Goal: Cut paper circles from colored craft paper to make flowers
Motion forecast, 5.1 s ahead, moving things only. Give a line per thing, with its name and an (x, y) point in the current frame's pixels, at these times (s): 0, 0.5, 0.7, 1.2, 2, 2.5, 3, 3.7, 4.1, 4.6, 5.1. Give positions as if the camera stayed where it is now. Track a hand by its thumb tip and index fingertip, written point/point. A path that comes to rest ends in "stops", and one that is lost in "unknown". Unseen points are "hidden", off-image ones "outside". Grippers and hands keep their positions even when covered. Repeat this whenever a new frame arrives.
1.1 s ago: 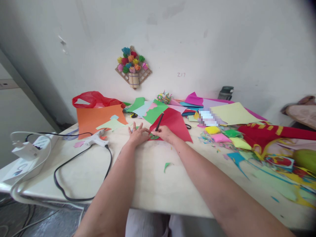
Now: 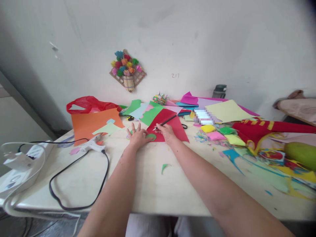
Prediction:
black pencil: (166, 122) (169, 121) (168, 119) (173, 126) (170, 130) (165, 133) (163, 135) (163, 136) (171, 127) (169, 130) (169, 131)
green paper circle template: (151, 137) (142, 126) (143, 126) (148, 123) (160, 131) (161, 136) stops
left hand: (153, 138)/(148, 135) (144, 128)/(141, 131) (146, 127)/(143, 129) (149, 123)/(147, 125) (157, 128)/(155, 132) (153, 131)/(153, 130) unknown
right hand: (156, 124)/(157, 126) (159, 121)/(160, 123) (159, 120)/(160, 122) (165, 125)/(163, 125) (164, 129)/(163, 126) (167, 132)/(163, 129) (167, 133)/(163, 130) (167, 134)/(163, 131) (167, 126)/(166, 127) (164, 129)/(162, 132) (165, 133)/(161, 131)

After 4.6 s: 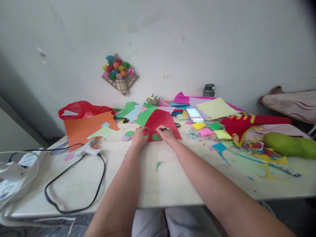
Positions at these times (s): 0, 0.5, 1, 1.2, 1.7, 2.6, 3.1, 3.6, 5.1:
black pencil: (163, 130) (163, 131) (164, 130) (165, 126) (163, 125) (160, 126) stops
left hand: (149, 134)/(149, 131) (156, 139)/(154, 135) (156, 139)/(153, 135) (155, 139)/(153, 135) (155, 140)/(153, 135) (154, 141)/(151, 134) stops
right hand: (158, 129)/(156, 132) (159, 133)/(156, 131) (159, 130)/(155, 129) (156, 127)/(155, 129) (154, 131)/(154, 133) (152, 133)/(153, 134) stops

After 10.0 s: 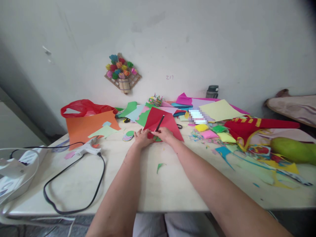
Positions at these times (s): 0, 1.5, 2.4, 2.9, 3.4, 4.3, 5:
black pencil: (160, 123) (162, 123) (164, 123) (165, 123) (166, 123) (168, 123) (169, 122)
right hand: (152, 132)/(155, 134) (154, 130)/(156, 133) (155, 130)/(158, 131) (157, 130)/(158, 131) (158, 129)/(159, 131) (160, 129)/(161, 130) (163, 129)/(162, 130)

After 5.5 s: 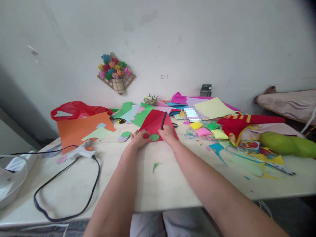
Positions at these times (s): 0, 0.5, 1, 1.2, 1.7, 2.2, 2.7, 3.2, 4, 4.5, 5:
black pencil: (163, 121) (160, 123) (158, 124) (158, 124) (159, 124) (161, 123) (163, 122) (165, 121) (166, 124) (166, 126) (170, 125)
green paper circle template: (154, 138) (154, 138) (153, 138) (153, 138) (154, 138) (153, 138) (154, 138) (154, 138) (154, 137) (148, 133) (148, 128)
right hand: (160, 130)/(158, 132) (152, 133)/(153, 135) (152, 135)/(153, 136) (152, 135)/(154, 136) (153, 135)/(155, 136) (155, 134)/(156, 135) (157, 133)/(156, 133) (158, 131)/(158, 132) (158, 127)/(157, 128) (158, 127)/(156, 126) (162, 121)/(161, 124)

